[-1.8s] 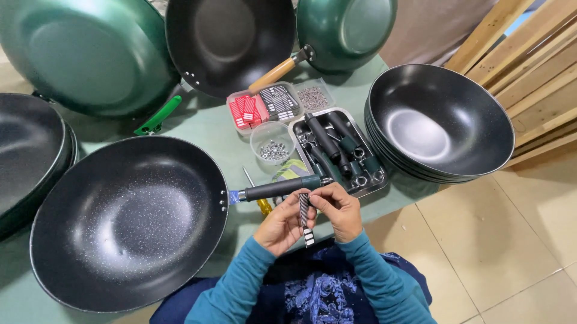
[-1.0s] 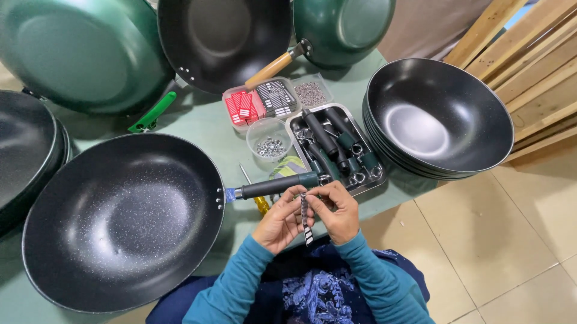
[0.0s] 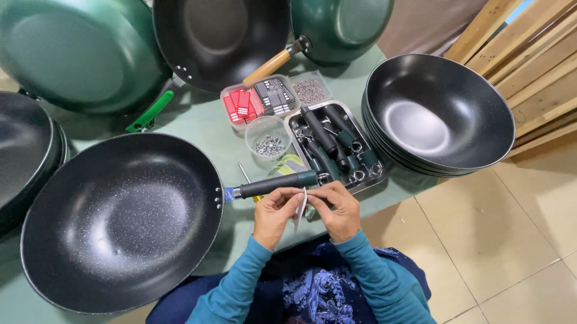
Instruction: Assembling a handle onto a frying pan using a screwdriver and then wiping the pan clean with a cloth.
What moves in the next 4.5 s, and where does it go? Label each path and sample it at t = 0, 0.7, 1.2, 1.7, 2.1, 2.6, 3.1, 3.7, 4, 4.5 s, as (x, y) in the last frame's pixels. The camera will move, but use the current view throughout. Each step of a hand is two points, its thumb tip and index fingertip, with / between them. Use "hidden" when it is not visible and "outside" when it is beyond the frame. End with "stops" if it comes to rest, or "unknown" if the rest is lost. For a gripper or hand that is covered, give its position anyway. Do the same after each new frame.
black-and-white patterned hang tag: (301, 210) (298, 211) (301, 205) (302, 200) (303, 201) (316, 196) (329, 191) (335, 188) (337, 197) (337, 214)
left hand: (303, 196)/(301, 191) (301, 195)/(302, 191) (301, 197)/(298, 196) (294, 199)/(294, 197) (299, 201)/(300, 201) (300, 200)/(299, 199) (302, 195)/(303, 192) (306, 187)/(309, 164) (307, 193)/(310, 172) (308, 217)/(316, 197)
right hand: (308, 193)/(307, 190) (310, 193)/(308, 190) (305, 196)/(305, 193) (300, 207)/(299, 190) (306, 199)/(301, 188) (308, 197)/(303, 193) (337, 178)/(335, 178) (335, 170)/(336, 168) (333, 177)/(335, 176) (330, 199)/(330, 196)

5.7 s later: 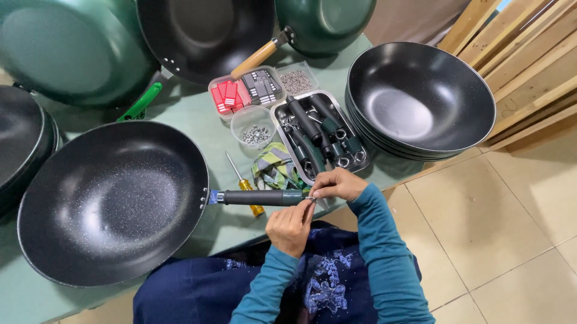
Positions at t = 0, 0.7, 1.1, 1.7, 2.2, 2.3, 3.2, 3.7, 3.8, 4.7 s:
black speckled frying pan with dark handle: (114, 203) (114, 203) (115, 207) (118, 200) (122, 193) stops
left hand: (313, 201)/(309, 201) (306, 203)/(306, 202) (310, 194)/(308, 192) (308, 189)/(304, 187) (312, 193)/(308, 190) (312, 191)/(309, 191) (306, 186)/(304, 185) stops
right hand: (313, 195)/(311, 195) (315, 194)/(306, 188) (314, 194)/(307, 188) (311, 194)/(310, 193) (313, 191)/(311, 188) (313, 189)/(312, 186) (321, 185)/(320, 182) (312, 183)/(307, 168) (313, 183)/(306, 169) (311, 186)/(313, 161)

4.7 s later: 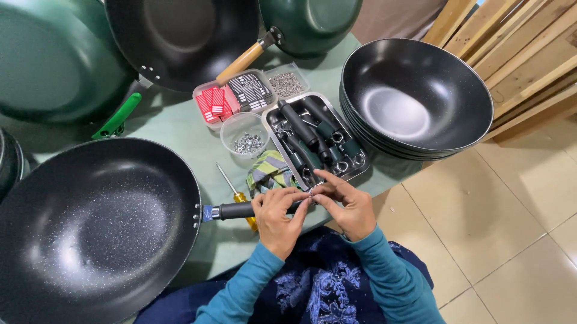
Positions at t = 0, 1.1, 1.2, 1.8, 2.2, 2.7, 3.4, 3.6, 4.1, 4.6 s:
black speckled frying pan with dark handle: (96, 229) (90, 235) (86, 236) (69, 245) (64, 248) (72, 245) (75, 241) stops
left hand: (309, 198)/(308, 197) (304, 198)/(306, 199) (304, 198)/(304, 199) (299, 197)/(300, 198) (298, 196)/(296, 197) (298, 196)/(296, 200) (298, 196)/(295, 198) (299, 196)/(296, 198) (299, 198)/(297, 203) (299, 196)/(298, 198)
right hand: (315, 197)/(316, 171) (309, 199)/(308, 192) (308, 199)/(308, 193) (313, 195)/(310, 192) (311, 189)/(309, 185) (308, 194)/(306, 191) stops

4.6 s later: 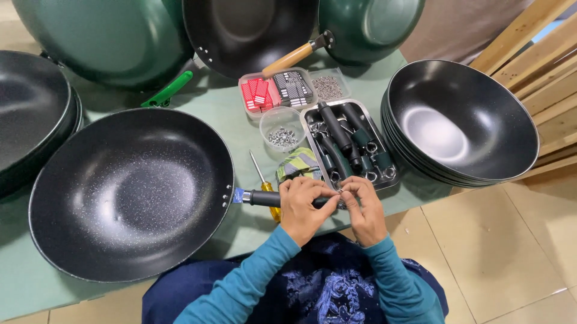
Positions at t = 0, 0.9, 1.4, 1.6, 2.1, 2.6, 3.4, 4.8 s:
green and yellow patterned cloth: (299, 165) (299, 165) (299, 165) (299, 165) (299, 165) (299, 165) (299, 165) (317, 159)
left hand: (337, 195)/(335, 196) (336, 191)/(331, 195) (336, 192)/(336, 192) (336, 193)/(335, 194) (336, 195)/(335, 197) (334, 194)/(331, 192) (315, 183)/(310, 184) (317, 157)/(323, 139)
right hand: (344, 191)/(342, 192) (342, 195)/(341, 194) (342, 197)/(339, 195) (342, 197)/(338, 195) (345, 196)/(340, 196) (343, 192)/(340, 190) (331, 184)/(328, 175) (314, 149)/(321, 126)

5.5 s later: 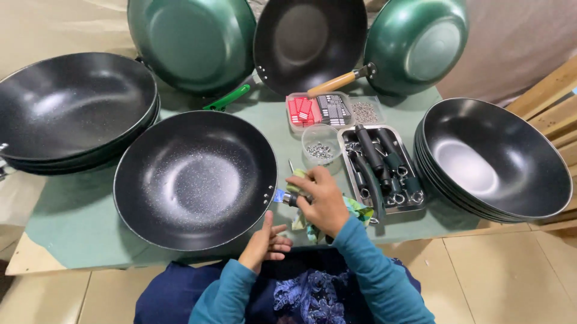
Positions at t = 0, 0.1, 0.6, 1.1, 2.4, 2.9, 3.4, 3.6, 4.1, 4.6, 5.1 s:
black speckled frying pan with dark handle: (196, 181) (196, 182) (200, 181) (196, 186) (199, 192) (197, 189) (201, 194) stops
green and yellow patterned cloth: (335, 212) (326, 213) (348, 222) (340, 192) (338, 176) (371, 174) (240, 186) (241, 181) (205, 228) (174, 203) (200, 163)
left hand: (267, 212)/(287, 228) (256, 213)/(279, 215) (265, 218)/(278, 213) (269, 207)/(279, 198) (273, 203)/(281, 195) (276, 217)/(290, 214) (113, 207)/(100, 198) (115, 210)/(109, 200) (105, 211)/(113, 201) (107, 211)/(114, 200) (98, 211)/(110, 199)
right hand: (300, 195)/(288, 179) (284, 198)/(281, 185) (313, 223)/(302, 197) (291, 191)/(280, 176) (291, 185)/(277, 170) (326, 179)/(311, 168) (225, 175)/(210, 146) (227, 188)/(216, 161) (189, 249)/(180, 225) (148, 219)/(147, 189) (183, 176)/(175, 152)

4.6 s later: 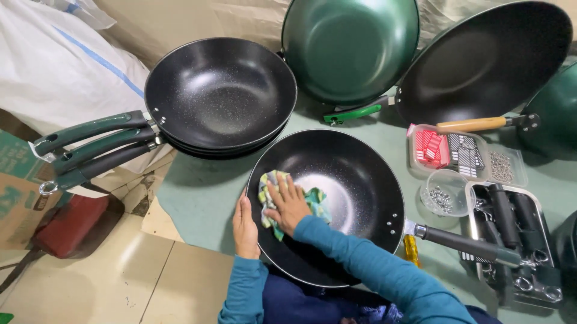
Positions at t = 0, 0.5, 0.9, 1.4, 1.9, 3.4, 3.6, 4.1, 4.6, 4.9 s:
green and yellow patterned cloth: (288, 202) (321, 170) (268, 223) (323, 194) (343, 247) (290, 149) (332, 142) (364, 169) (302, 152) (267, 187)
left hand: (242, 200)/(245, 189) (237, 200)/(243, 188) (226, 199)/(242, 187) (240, 198)/(242, 188) (239, 200)/(241, 189) (245, 199)/(244, 188) (244, 197)/(242, 187) (244, 196)/(243, 185) (236, 195)/(243, 184) (227, 199)/(244, 187)
right hand: (263, 212)/(267, 182) (298, 176)/(300, 152) (257, 233)/(254, 197) (302, 202)/(304, 175) (320, 270)/(312, 240) (283, 159)/(264, 149) (319, 146)/(307, 127) (354, 172)/(342, 153) (280, 152)/(288, 127) (243, 194)/(255, 167)

